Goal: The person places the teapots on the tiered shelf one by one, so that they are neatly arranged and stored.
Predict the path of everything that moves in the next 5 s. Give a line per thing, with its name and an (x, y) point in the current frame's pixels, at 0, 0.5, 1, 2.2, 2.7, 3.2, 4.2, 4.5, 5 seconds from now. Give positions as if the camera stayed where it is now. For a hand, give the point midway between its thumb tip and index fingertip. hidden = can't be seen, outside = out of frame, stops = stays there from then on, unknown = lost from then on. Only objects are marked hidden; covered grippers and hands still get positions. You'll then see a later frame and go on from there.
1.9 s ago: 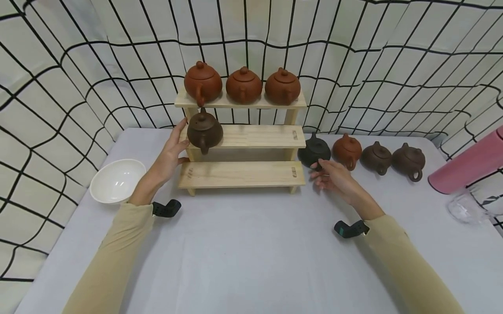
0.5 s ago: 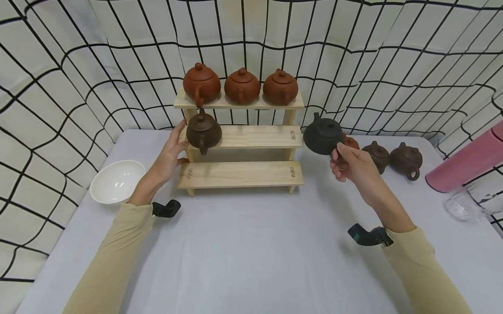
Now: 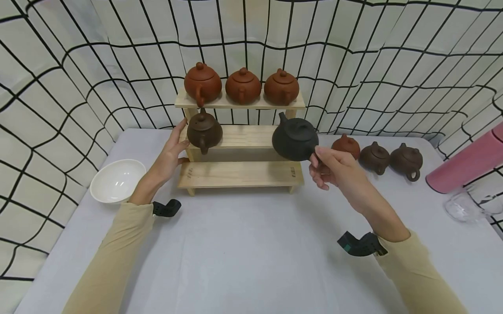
black clay teapot: (295, 139) (256, 139) (249, 135) (243, 134) stops
right hand: (302, 160) (261, 157) (246, 155) (229, 155) (231, 147) (229, 148) (228, 148) (233, 148) (298, 151)

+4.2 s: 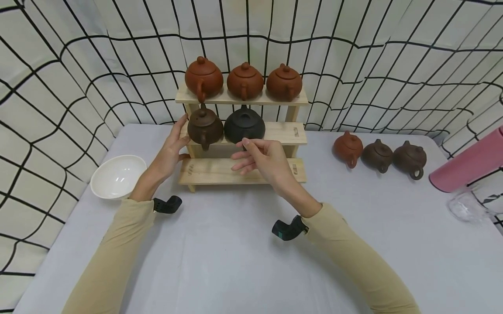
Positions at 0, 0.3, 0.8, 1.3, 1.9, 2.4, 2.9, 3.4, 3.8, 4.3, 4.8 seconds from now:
small red clay teapot: (348, 147) (348, 147) (348, 147) (348, 147) (348, 148) (347, 147) (346, 148) (348, 134) (328, 124) (297, 125) (290, 128)
right hand: (229, 145) (234, 145) (301, 149) (351, 165) (334, 162) (331, 159) (333, 161) (333, 154) (319, 151) (292, 150) (286, 151)

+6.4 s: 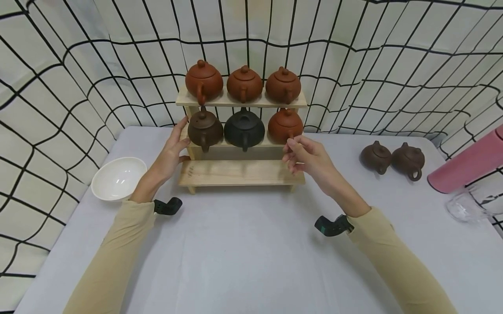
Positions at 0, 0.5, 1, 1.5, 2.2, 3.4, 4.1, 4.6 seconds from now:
brown clay teapot with ringed lid: (376, 156) (376, 156) (376, 156) (376, 156) (376, 156) (376, 156) (374, 157) (374, 141)
right hand: (276, 147) (276, 148) (276, 154) (274, 152) (287, 148) (369, 169) (367, 165) (380, 156)

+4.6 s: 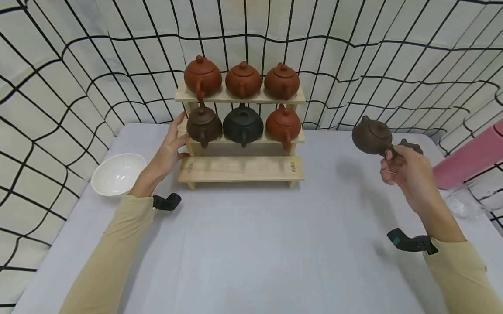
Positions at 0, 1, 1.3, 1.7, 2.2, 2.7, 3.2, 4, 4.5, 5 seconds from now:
brown clay teapot with ringed lid: (372, 136) (236, 179) (231, 167) (224, 165) (219, 164) stops
right hand: (378, 152) (252, 187) (238, 181) (226, 181) (207, 185) (198, 184) (213, 182) (371, 156) (401, 166) unknown

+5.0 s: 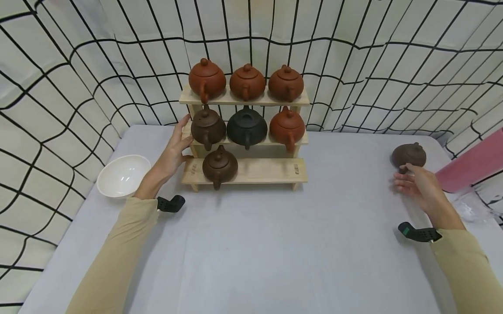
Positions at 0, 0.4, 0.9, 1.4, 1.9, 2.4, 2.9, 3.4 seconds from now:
round dark brown clay teapot: (409, 156) (408, 156) (388, 148) (353, 128) (278, 177) (276, 171) (274, 165) (271, 166)

